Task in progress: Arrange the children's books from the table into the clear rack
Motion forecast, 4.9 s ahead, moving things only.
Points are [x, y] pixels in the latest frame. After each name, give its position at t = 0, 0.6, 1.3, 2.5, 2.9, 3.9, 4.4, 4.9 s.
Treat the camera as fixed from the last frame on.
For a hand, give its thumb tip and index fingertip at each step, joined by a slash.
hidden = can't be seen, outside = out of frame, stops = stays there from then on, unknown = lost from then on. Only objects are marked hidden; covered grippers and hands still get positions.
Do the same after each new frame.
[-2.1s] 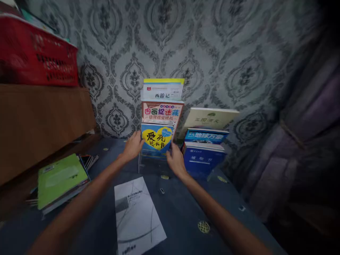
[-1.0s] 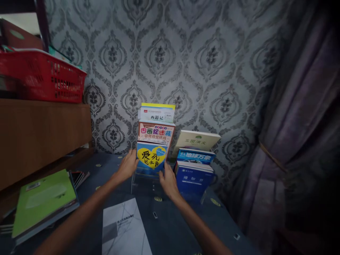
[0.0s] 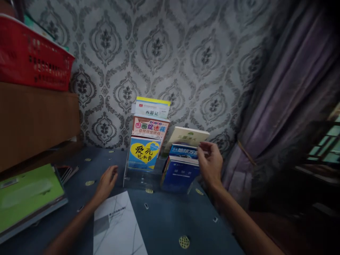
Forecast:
white booklet with grey line pattern: [118, 228] [107, 234] [111, 240] [128, 197] [140, 155] [141, 155] [139, 158] [141, 149]
left hand: [116, 174]/[118, 169] [107, 190]/[109, 194] [116, 201]/[110, 199] [121, 194]/[122, 194] [129, 158]/[126, 162] [130, 150]/[128, 153] stops
right hand: [197, 147]/[197, 144] [119, 221]/[118, 206] [122, 227]/[126, 200] [145, 189]/[147, 195] [154, 156]/[154, 158] [155, 151]/[154, 150] [155, 152]/[153, 152] [165, 151]/[163, 151]

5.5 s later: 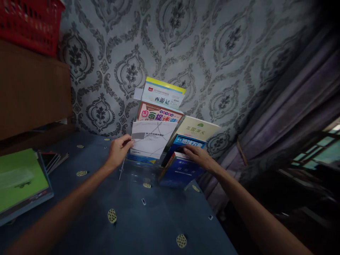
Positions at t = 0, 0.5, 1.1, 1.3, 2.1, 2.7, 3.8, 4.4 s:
white booklet with grey line pattern: [150, 140] [152, 140] [151, 141] [150, 141] [151, 141] [148, 146] stops
left hand: [134, 141]/[133, 145] [134, 140]/[133, 145] [134, 140]/[133, 145] [134, 140]/[133, 144] [134, 140]/[132, 144] [131, 146]/[129, 149] stops
right hand: [184, 149]/[178, 149] [178, 151]/[173, 149] [161, 147]/[163, 148] [161, 145]/[163, 147] [163, 145]/[163, 149] [161, 149]/[161, 152] [162, 148]/[160, 150] [158, 154]/[157, 152]

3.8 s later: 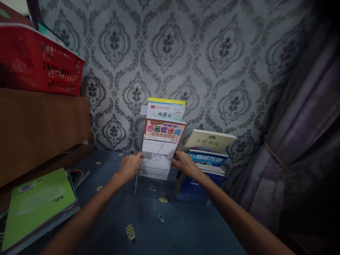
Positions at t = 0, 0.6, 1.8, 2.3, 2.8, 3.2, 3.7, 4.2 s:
green book with a girl on the cover: [40, 203] [40, 203] [35, 208] [83, 236] outside outside outside outside
left hand: [142, 158]/[142, 159] [141, 160]/[141, 160] [53, 220]/[62, 195] [97, 251]/[107, 225] outside [121, 217]/[124, 202] [117, 214]/[122, 202] [117, 214]/[121, 203]
right hand: [172, 159]/[171, 161] [169, 166]/[168, 164] [145, 217]/[143, 209] [137, 233]/[132, 213] [139, 233]/[130, 225] [132, 237]/[126, 224] [128, 228]/[131, 207] outside/[115, 250]

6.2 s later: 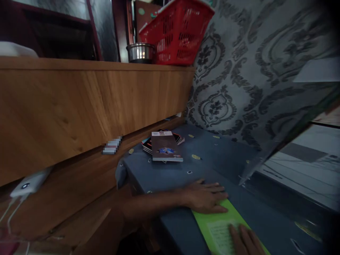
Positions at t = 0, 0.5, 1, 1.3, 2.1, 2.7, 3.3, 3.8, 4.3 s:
green book with a girl on the cover: [227, 232] [220, 219] [230, 241] [242, 235] outside outside outside stops
left hand: [228, 212]/[227, 195] outside/[239, 253] outside outside [231, 204]/[234, 194] [225, 202]/[240, 200] [237, 209]/[242, 202] stops

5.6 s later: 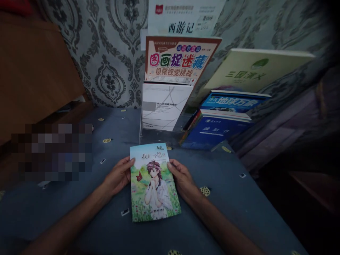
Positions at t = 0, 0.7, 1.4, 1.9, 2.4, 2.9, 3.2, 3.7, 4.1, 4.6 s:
green book with a girl on the cover: [154, 182] [160, 169] hidden hidden [159, 169] [186, 137] [198, 73] [163, 100] [163, 106] [164, 111]
right hand: [166, 163]/[161, 163] [176, 169]/[167, 163] unknown

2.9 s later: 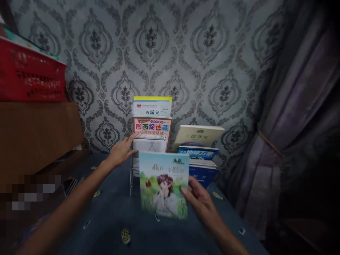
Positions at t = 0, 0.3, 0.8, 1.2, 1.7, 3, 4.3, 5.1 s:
green book with a girl on the cover: [164, 186] [163, 140] [146, 153] [147, 156] stops
left hand: [136, 149]/[138, 132] [136, 150]/[138, 132] [133, 147]/[138, 136] [131, 149]/[138, 136] [133, 149]/[135, 140] [137, 150]/[135, 139] [139, 146]/[139, 135] [135, 144]/[136, 137]
right hand: [181, 186]/[174, 176] [175, 148]/[173, 143] [161, 153]/[158, 152] [159, 155]/[157, 154] [162, 159]/[164, 163] [158, 154]/[160, 150] [158, 147]/[161, 136] [159, 147]/[167, 136]

